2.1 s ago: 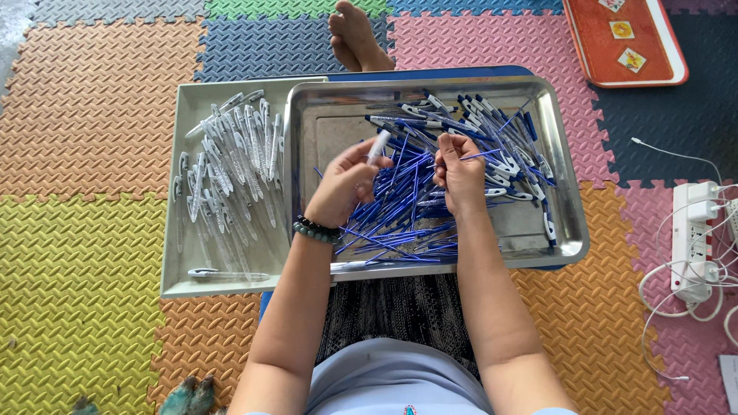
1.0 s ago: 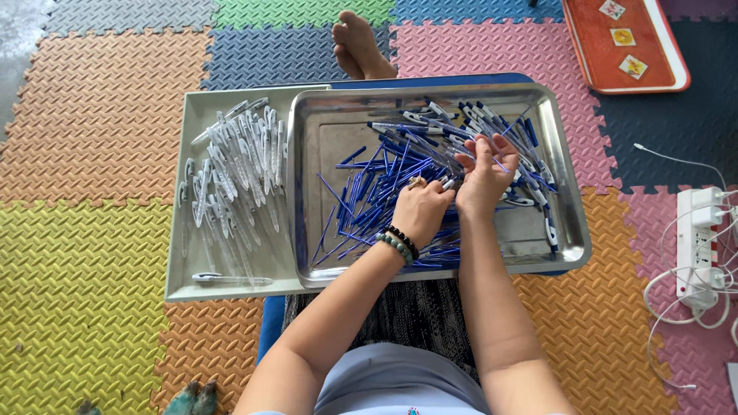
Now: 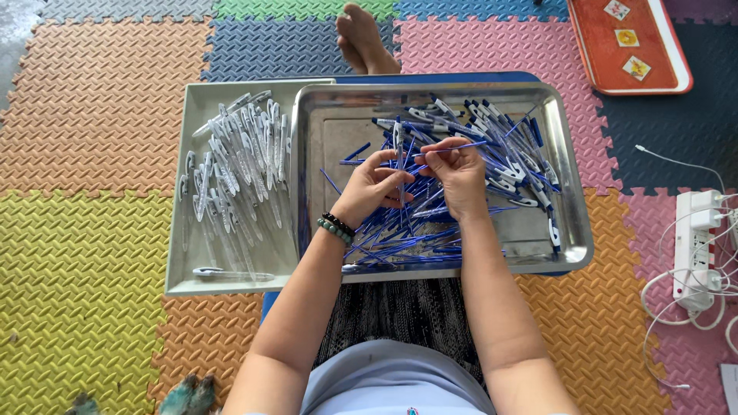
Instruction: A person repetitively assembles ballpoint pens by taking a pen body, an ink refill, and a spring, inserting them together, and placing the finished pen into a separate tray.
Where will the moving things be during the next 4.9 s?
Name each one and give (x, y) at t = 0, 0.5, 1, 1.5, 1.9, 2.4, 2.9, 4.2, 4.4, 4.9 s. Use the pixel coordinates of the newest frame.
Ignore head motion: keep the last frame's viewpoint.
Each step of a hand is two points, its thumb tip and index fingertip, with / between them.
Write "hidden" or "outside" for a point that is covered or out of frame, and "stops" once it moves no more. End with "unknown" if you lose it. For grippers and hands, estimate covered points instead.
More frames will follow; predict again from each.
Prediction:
blue ink refill: (458, 148) (451, 151) (445, 156) (442, 163) (441, 166) (443, 174) (442, 176) (467, 162) stops
clear pen with white clip: (400, 159) (406, 171) (407, 172) (407, 173) (404, 172) (403, 172) (405, 172) (412, 186) stops
blue pen plunger: (398, 119) (406, 131) (405, 131) (403, 132) (400, 132) (398, 132) hidden hidden hidden (430, 154)
left hand: (404, 176)/(403, 154) (413, 188)/(404, 153) (414, 190)/(405, 155) (415, 190)/(405, 156) (412, 188)/(403, 154) (412, 188)/(402, 153) (413, 189)/(401, 155) (412, 207)/(419, 174) stops
right hand: (426, 150)/(438, 146) (419, 152)/(431, 152) (415, 153)/(429, 156) (411, 155)/(425, 161) (407, 160)/(418, 163) (408, 164)/(421, 167) (410, 164)/(421, 168) (432, 146)/(428, 153) (432, 148)/(431, 159) (437, 146)/(426, 149)

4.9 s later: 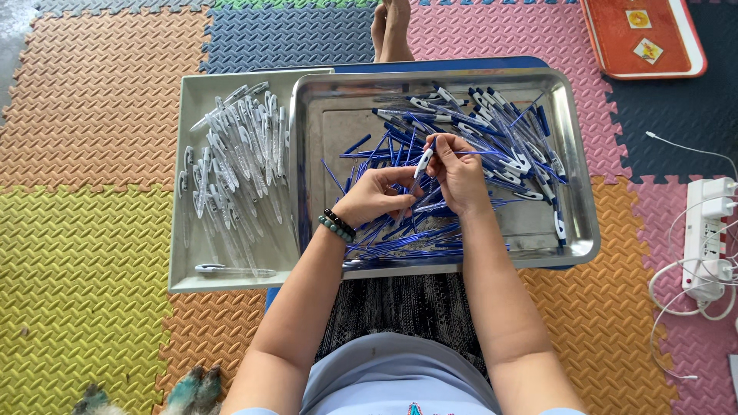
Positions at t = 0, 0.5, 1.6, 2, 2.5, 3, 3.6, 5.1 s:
blue ink refill: (474, 152) (485, 150) (462, 148) (457, 152) (470, 150) (488, 152) (492, 154) (452, 155)
clear pen with white clip: (416, 179) (415, 192) (397, 187) (395, 179) (408, 200) (398, 216) (394, 206) (375, 143)
blue pen plunger: (432, 144) (453, 141) hidden hidden hidden hidden hidden hidden
left hand: (414, 203)/(422, 168) (413, 212)/(427, 173) (399, 181)/(414, 157) (395, 169)/(412, 157) (412, 197)/(426, 163) (410, 194)/(427, 172) (405, 183)/(420, 162) (388, 146)/(397, 138)
right hand: (440, 136)/(429, 139) (470, 126)/(457, 126) (424, 140)/(417, 157) (418, 145)/(416, 162) (435, 136)/(428, 155) (468, 126)/(452, 141) (481, 125)/(464, 132) (413, 148)/(408, 165)

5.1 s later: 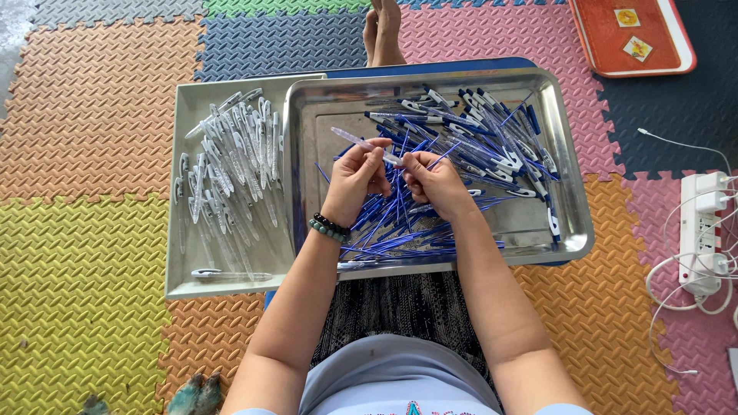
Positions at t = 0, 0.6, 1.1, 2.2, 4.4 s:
blue ink refill: (443, 157) (452, 151) (463, 154) hidden (481, 148)
left hand: (379, 149)/(388, 141) (285, 146)/(301, 124) (264, 169)/(271, 162) unknown
right hand: (405, 150)/(400, 168) (408, 148)/(413, 143) (425, 147)/(431, 132) (467, 188)/(460, 175) (437, 153)/(446, 164)

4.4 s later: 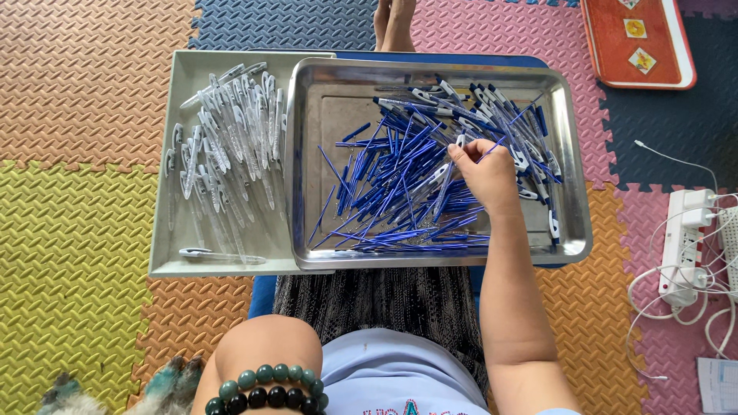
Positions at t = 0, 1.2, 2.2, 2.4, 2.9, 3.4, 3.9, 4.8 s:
blue ink refill: (491, 149) (455, 140) (450, 145) (448, 145) (470, 143) (470, 145) (468, 145) (483, 147)
clear pen with white clip: (450, 171) (408, 159) (408, 162) (407, 163) (409, 164) (419, 179) (417, 177) (397, 176)
left hand: outside (409, 167)/(414, 137) (410, 167)/(413, 137) (409, 166)/(413, 137) (411, 169)/(416, 141) (418, 188)/(433, 161) (415, 189)/(430, 162) (396, 169)/(411, 145)
right hand: (446, 149)/(454, 162) (416, 145)/(424, 142) (417, 142)/(425, 144) (416, 143)/(424, 145) (439, 135)/(444, 130) (438, 132)/(434, 144) (440, 134)/(429, 139) (441, 131)/(442, 127)

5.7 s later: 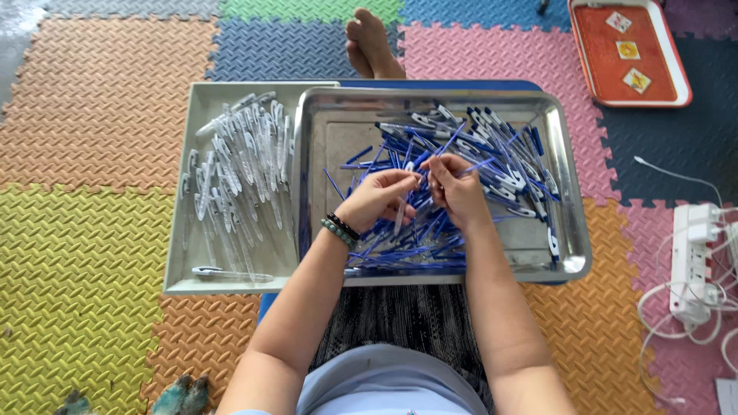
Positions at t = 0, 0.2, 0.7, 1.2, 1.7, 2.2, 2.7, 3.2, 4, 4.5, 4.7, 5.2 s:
blue ink refill: (474, 167) (477, 169) (460, 171) (499, 164) (507, 164) (459, 195) (425, 193) (454, 156) (452, 160) (450, 172) (454, 176) (448, 178)
clear pen with white clip: (402, 199) (398, 204) (394, 162) (269, 134) hidden hidden hidden hidden hidden hidden hidden hidden
clear pen with white clip: hidden hidden hidden hidden (487, 170) (410, 186) (389, 181) (401, 185) (406, 188) stops
left hand: (414, 181)/(420, 178) (417, 190)/(419, 192) (396, 180)/(395, 133) (284, 164)/(268, 123) (299, 161)/(302, 123) (404, 157)/(421, 167) (394, 170)/(404, 161) (407, 182)/(416, 165) (408, 183)/(413, 162) stops
right hand: (431, 154)/(424, 164) (437, 153)/(429, 163) (420, 162)/(423, 151) (463, 146)/(462, 141) (483, 177)/(489, 168) (420, 182)/(413, 175) (406, 177)/(405, 161) (427, 161)/(431, 161) (417, 164)/(427, 161) (419, 167)/(431, 169) (414, 172)/(429, 174) (410, 172)/(424, 174)

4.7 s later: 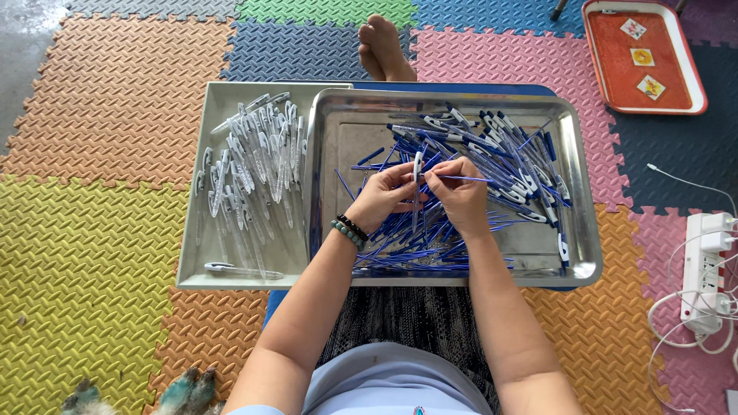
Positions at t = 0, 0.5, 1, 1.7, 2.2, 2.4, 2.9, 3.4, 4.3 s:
blue ink refill: (464, 178) (457, 179) (455, 181) (481, 173) (484, 173) (493, 169) (488, 171) (471, 167) (502, 171)
clear pen with white clip: (416, 188) (417, 188) (417, 189) (424, 202) (426, 205) (425, 211) (417, 206) (411, 205) (409, 216)
left hand: (417, 184)/(421, 161) (419, 183)/(420, 161) (421, 182)/(419, 161) (428, 202)/(437, 181) (426, 204)/(437, 186) (428, 210)/(440, 192) (417, 196)/(425, 168) (413, 192)/(429, 175) (428, 196)/(433, 200)
right hand: (423, 172)/(438, 175) (420, 172)/(433, 175) (418, 176)/(430, 179) (442, 158)/(438, 168) (452, 155)/(439, 159) (468, 149)/(455, 152) (443, 158)/(449, 156) (443, 157)/(430, 172) (479, 146)/(466, 160)

